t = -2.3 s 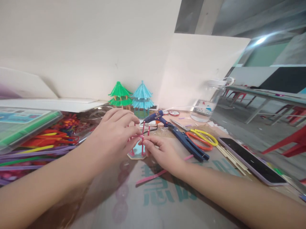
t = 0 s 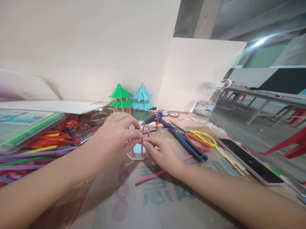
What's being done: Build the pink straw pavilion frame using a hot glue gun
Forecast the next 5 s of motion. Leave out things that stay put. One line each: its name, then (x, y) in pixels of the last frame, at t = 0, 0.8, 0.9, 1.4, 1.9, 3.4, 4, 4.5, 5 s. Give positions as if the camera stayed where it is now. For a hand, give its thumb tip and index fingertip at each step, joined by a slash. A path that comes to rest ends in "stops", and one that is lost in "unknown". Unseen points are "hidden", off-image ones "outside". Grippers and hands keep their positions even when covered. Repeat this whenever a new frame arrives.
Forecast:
long pink straw: (163, 172) (163, 172) (163, 172) (163, 172) (163, 172) (150, 165) (154, 137) (190, 133) (147, 129)
left hand: (141, 137)/(142, 139) (138, 135)/(141, 138) (138, 136)/(140, 139) (133, 135)/(140, 131) (138, 136)/(140, 138) (134, 136)/(137, 136) (139, 137)/(140, 145) (140, 136)/(140, 145) (130, 133)/(133, 134)
right hand: (143, 142)/(139, 151) (144, 143)/(140, 143) (143, 144)/(139, 143) (147, 138)/(150, 144) (147, 138)/(146, 136) (155, 166)/(155, 170) (162, 136)/(156, 138) (162, 134)/(153, 134) (151, 125)/(144, 128)

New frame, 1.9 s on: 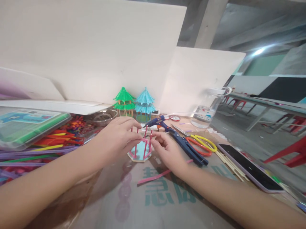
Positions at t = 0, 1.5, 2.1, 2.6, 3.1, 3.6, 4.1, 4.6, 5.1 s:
long pink straw: (165, 173) (153, 167) (159, 140) (193, 136) (151, 132) (146, 137) (147, 139) (147, 139) (152, 127)
left hand: (142, 138)/(143, 140) (138, 138)/(141, 138) (145, 139)/(145, 146) (146, 138)/(144, 146) (135, 135)/(137, 136) (135, 136)/(137, 141) (135, 135)/(139, 140) (132, 129)/(137, 134) (129, 142)/(136, 142)
right hand: (150, 140)/(149, 139) (157, 168)/(158, 171) (167, 139)/(161, 141) (167, 137)/(158, 136) (155, 128)/(147, 131) (150, 136)/(141, 139) (151, 137)/(141, 140) (152, 136)/(140, 139) (162, 126)/(150, 128)

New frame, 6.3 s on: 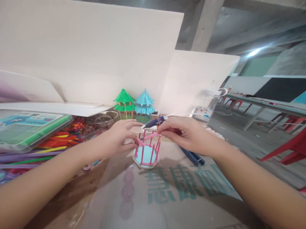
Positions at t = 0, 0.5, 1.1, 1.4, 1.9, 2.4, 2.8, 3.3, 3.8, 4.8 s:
long pink straw: (155, 135) (159, 127) (161, 129) (165, 129) (172, 120) (173, 122) (167, 141) (198, 166) (170, 151) (254, 196)
left hand: (139, 145)/(144, 144) (140, 127)/(143, 131) (164, 134)/(151, 143) (174, 142)/(152, 149) (158, 106)/(148, 105) (136, 105)/(134, 98) (133, 142)/(136, 133) (146, 173)/(148, 142) (142, 170)/(144, 143) (141, 168)/(143, 141)
right hand: (163, 131)/(156, 135) (166, 126)/(160, 129) (169, 128)/(165, 133) (172, 126)/(168, 131) (178, 119)/(174, 124) (171, 129)/(167, 130) (170, 150)/(171, 150) (159, 176)/(162, 165) (167, 154)/(168, 159) unknown

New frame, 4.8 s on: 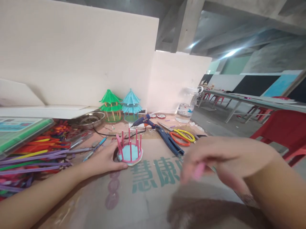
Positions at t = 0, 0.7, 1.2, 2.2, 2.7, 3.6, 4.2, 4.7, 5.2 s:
long pink straw: (199, 170) (159, 136) (162, 136) (161, 139) (162, 139) (167, 135) stops
left hand: (127, 165)/(129, 140) (123, 150)/(126, 129) (122, 139)/(129, 139) (130, 140)/(135, 142) (132, 143)/(136, 143) (134, 143)/(134, 145) (130, 141)/(134, 144) stops
right hand: (219, 188)/(188, 188) (137, 135)/(135, 140) (141, 136)/(140, 140) (142, 142)/(138, 146) (143, 142)/(139, 147) (143, 145)/(141, 149) (143, 145)/(141, 149) (144, 145)/(140, 148) (143, 145)/(140, 145)

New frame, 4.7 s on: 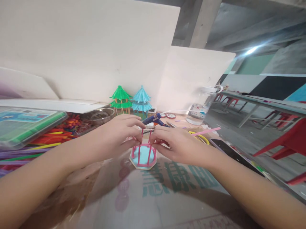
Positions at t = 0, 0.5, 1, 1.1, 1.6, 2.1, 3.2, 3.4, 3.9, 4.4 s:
long pink straw: (184, 136) (184, 138) (156, 133) (156, 133) (153, 136) (160, 89) (178, 100) (189, 93) (187, 92) (172, 86)
scissors with orange and yellow handles: (189, 132) (189, 132) (189, 132) (189, 132) (189, 132) (189, 132) (186, 143) (183, 139) (189, 129) hidden
dark blue long-handled cutter: hidden hidden hidden hidden hidden (180, 142) (170, 134) (168, 133) (173, 132) (182, 131)
left hand: (143, 140)/(144, 143) (144, 141)/(144, 143) (149, 138)/(160, 135) (152, 141)/(163, 137) (154, 137)/(156, 141) (127, 107)/(122, 113) (125, 111)/(125, 119) (124, 107)/(123, 117) (123, 106)/(123, 116) (120, 99)/(119, 109)
right hand: (156, 145)/(152, 147) (155, 144)/(152, 145) (158, 131)/(158, 134) (158, 130)/(159, 133) (157, 135)/(156, 140) (193, 125)/(188, 124) (180, 151)/(182, 139) (185, 144)/(180, 136) (185, 135)/(182, 126) (156, 158)/(153, 142)

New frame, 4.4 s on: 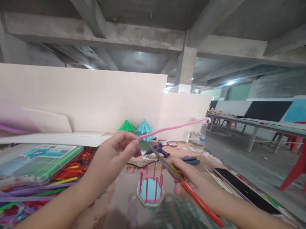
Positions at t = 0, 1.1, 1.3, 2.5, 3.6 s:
long pink straw: (172, 128) (184, 146) (173, 161) stops
blue hot glue gun: (156, 148) (156, 148) (156, 148) (156, 148) (165, 139)
short pink straw piece: hidden hidden (150, 149) (145, 144) (146, 149)
left hand: (140, 140)/(138, 146) (150, 150)/(146, 160) (151, 149)/(148, 155) (144, 145)/(140, 148) (145, 151)/(144, 155)
right hand: (167, 187)/(163, 172) (166, 185)/(154, 170) (162, 184)/(154, 170) (194, 194)/(190, 188) (170, 142)/(167, 139)

